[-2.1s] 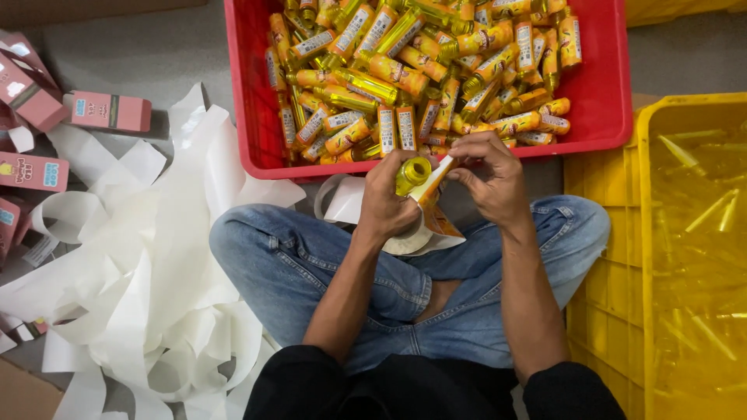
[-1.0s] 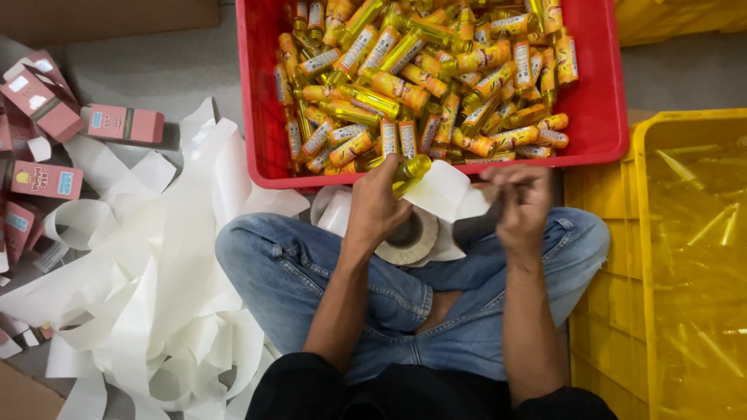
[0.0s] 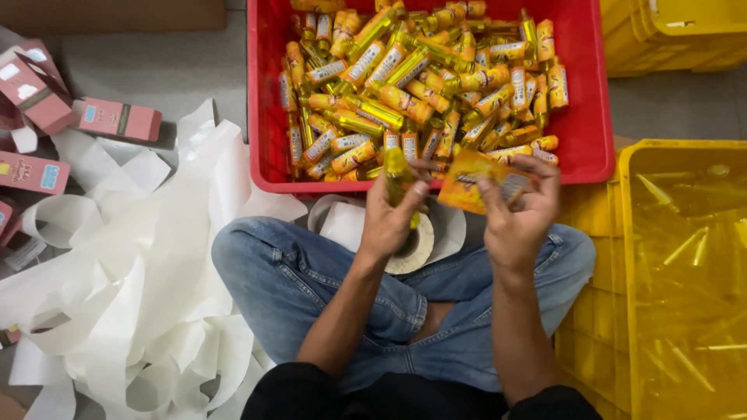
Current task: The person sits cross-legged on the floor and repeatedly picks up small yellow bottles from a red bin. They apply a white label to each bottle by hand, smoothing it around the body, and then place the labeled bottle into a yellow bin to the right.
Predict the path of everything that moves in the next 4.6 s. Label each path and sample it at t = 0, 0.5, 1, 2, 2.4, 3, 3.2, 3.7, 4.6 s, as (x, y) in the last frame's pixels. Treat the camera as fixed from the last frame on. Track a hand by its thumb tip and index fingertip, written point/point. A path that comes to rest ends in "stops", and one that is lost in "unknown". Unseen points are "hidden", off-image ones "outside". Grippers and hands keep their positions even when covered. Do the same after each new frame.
small yellow bottle: (400, 184) (410, 184) (408, 186) (410, 190) (407, 193) (421, 177) (414, 184) (358, 153) hidden
orange Passion label: (484, 184) (453, 206) (450, 206) (435, 205) (422, 204) (421, 181) (414, 189) (363, 160) hidden
left hand: (426, 184)/(420, 174) (401, 184)/(435, 163) (398, 183)/(433, 165) (397, 177)/(422, 156) (387, 178)/(418, 169) (407, 161)/(433, 154) (404, 161)/(435, 159) (353, 138)/(359, 137) (385, 163)/(390, 137)
right hand: (475, 179)/(517, 162) (446, 201)/(479, 165) (446, 201)/(479, 166) (438, 201)/(489, 172) (421, 202)/(478, 164) (403, 195)/(456, 166) (418, 201)/(455, 170) (646, 264)/(659, 267) (660, 285)/(680, 275)

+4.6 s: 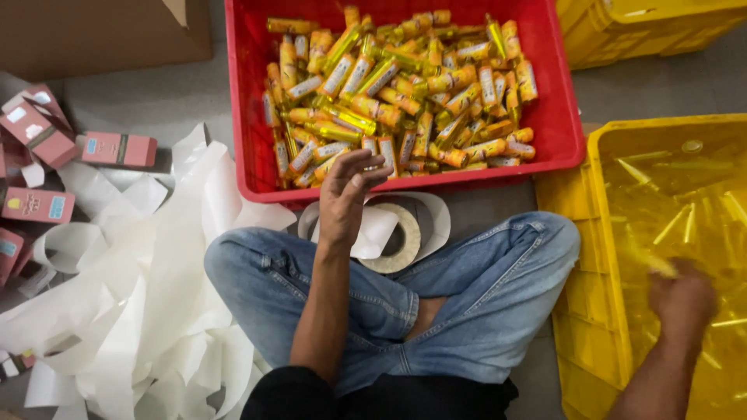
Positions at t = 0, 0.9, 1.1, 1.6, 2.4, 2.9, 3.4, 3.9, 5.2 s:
small yellow bottle: (649, 260) (381, 185) (401, 190) (384, 209) (372, 201) (384, 196) (392, 202) (399, 210) (385, 187)
orange Passion label: hidden hidden hidden hidden (399, 211) (414, 211) hidden hidden (452, 195)
label roll with white backing strip: (388, 237) (388, 237) (383, 247) (377, 252) (372, 249) (375, 252) (380, 252) (384, 250) (388, 240)
left hand: (362, 179)/(367, 154) (407, 205)/(394, 192) (421, 231)/(397, 191) (404, 203)/(393, 192) (409, 208)/(393, 202) (392, 220)/(400, 197) (394, 221)/(399, 193) (409, 212)/(409, 196) (393, 204)/(382, 185)
right hand: (656, 277)/(675, 265) (432, 205)/(438, 202) (434, 208)/(436, 209) (425, 237)/(429, 235) (408, 204)/(412, 188) (431, 213)/(442, 210) (435, 203)/(462, 176) (434, 214)/(431, 219) (455, 174)/(459, 175)

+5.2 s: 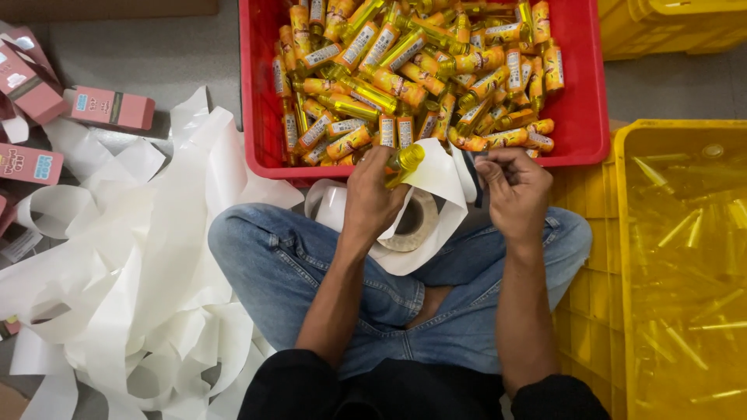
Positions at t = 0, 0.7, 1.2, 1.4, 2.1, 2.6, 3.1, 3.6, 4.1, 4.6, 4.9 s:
small yellow bottle: (402, 165) (396, 166) (392, 170) (382, 164) (371, 161) (399, 161) (401, 165) (401, 168) (399, 175) (400, 177) (402, 185)
orange Passion label: (472, 177) (494, 151) (488, 121) (420, 170) (463, 181) (444, 192) (444, 193) (441, 190) (430, 190) (419, 189) (412, 197)
left hand: (409, 183)/(400, 163) (405, 185)/(397, 155) (420, 208)/(414, 174) (398, 172)/(405, 162) (394, 162)/(398, 158) (387, 170)/(423, 143) (390, 170)/(425, 147) (390, 169)/(426, 146) (374, 169)/(408, 145) (375, 164)/(409, 154) (370, 169)/(401, 150)
right hand: (477, 155)/(480, 157) (505, 128)/(502, 113) (510, 103)/(517, 108) (431, 188)/(432, 189) (456, 170)/(468, 165) (437, 190)/(447, 179) (437, 191)/(446, 180) (434, 189)/(443, 174) (426, 199)/(463, 147) (429, 191)/(478, 155) (420, 196)/(467, 168)

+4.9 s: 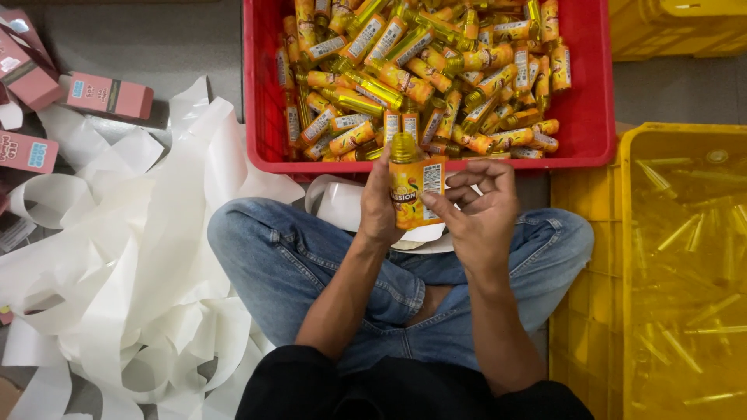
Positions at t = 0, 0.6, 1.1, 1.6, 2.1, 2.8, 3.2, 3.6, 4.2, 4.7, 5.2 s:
small yellow bottle: (406, 181) (413, 185) (367, 155) hidden hidden hidden hidden hidden hidden hidden hidden
small yellow bottle: hidden hidden hidden hidden hidden (540, 220) (430, 175) (467, 203) (383, 182) stops
orange Passion label: (417, 194) (413, 193) (369, 159) hidden hidden hidden hidden hidden hidden hidden hidden
left hand: (374, 164)/(406, 145) (397, 171)/(438, 169) (368, 133)/(365, 129) (368, 146)/(355, 107) (398, 153)/(403, 132) (464, 240)/(469, 171) (453, 193)/(448, 165) (474, 240)/(474, 191) (415, 192)/(406, 173) (412, 192)/(405, 173) (423, 187)/(405, 172)
right hand: (425, 194)/(473, 165) (402, 206)/(437, 169) (468, 203)/(481, 184) (639, 210)/(651, 211) (614, 216)/(628, 212) (529, 235)/(562, 181) (489, 211)/(534, 176) (482, 210)/(486, 201) (434, 200)/(459, 170) (438, 194)/(454, 170) (438, 191)/(460, 175)

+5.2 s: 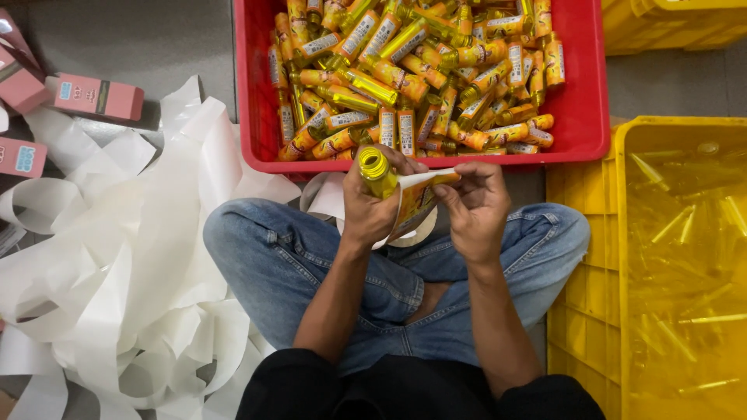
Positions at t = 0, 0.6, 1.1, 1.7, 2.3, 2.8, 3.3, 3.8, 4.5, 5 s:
small yellow bottle: (378, 173) (365, 150) (415, 172) (400, 159) (403, 161) (402, 163) (405, 166) (400, 169) (415, 153) (422, 158)
orange Passion label: (425, 192) (497, 178) (465, 191) (466, 171) (448, 185) (446, 183) (441, 181) (430, 183) (456, 177) (461, 183)
left hand: (420, 182)/(403, 166) (394, 158)/(380, 140) (448, 200)/(438, 171) (390, 150)/(412, 127) (392, 157)/(427, 135) (394, 159)/(430, 137) (392, 157)/(425, 135) (377, 154)/(418, 136) (428, 196)/(419, 128) (433, 210)/(426, 135)
right hand: (435, 185)/(457, 169) (548, 176)/(570, 175) (453, 174)/(471, 113) (459, 167)/(494, 125) (444, 179)/(474, 138) (443, 178)/(474, 136) (431, 177)/(482, 129) (424, 185)/(477, 130) (447, 169)/(458, 169) (459, 178)/(470, 181)

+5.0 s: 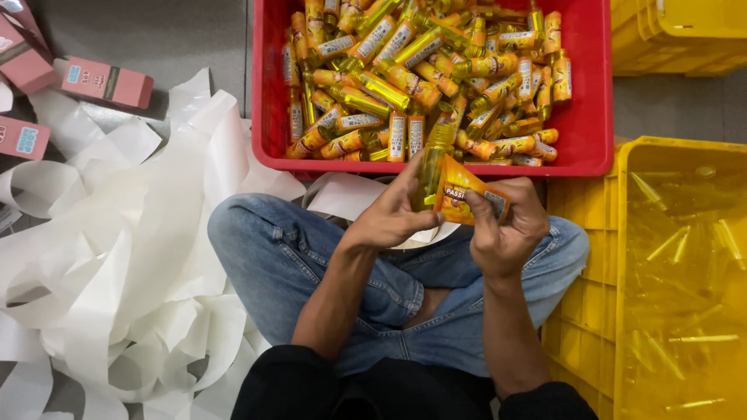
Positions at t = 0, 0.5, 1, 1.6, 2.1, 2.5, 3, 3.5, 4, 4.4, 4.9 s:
small yellow bottle: (433, 167) (428, 169) (427, 174) (430, 174) (423, 174) (423, 174) (420, 177) (420, 185) (406, 167) (369, 103) (369, 103)
orange Passion label: (470, 194) (460, 210) (469, 197) (468, 194) (448, 193) (441, 190) (433, 191) (422, 196) (408, 173) (368, 103) (368, 103)
left hand: (441, 218)/(439, 144) (436, 218)/(445, 156) (440, 227)/(449, 148) (432, 220)/(444, 152) (411, 169)/(434, 143) (405, 163)/(430, 145) (388, 157)/(424, 148) (384, 155)/(423, 154) (424, 153)/(422, 166) (401, 159)/(405, 120) (414, 159)/(416, 136)
right hand: (469, 188)/(480, 192) (477, 192)/(480, 197) (474, 183)/(482, 177) (469, 179)/(476, 174) (451, 189)/(485, 135) (444, 188)/(504, 133) (433, 187)/(497, 149) (411, 196)/(467, 142) (438, 230)/(463, 175) (628, 236)/(651, 235) (595, 261)/(606, 255)

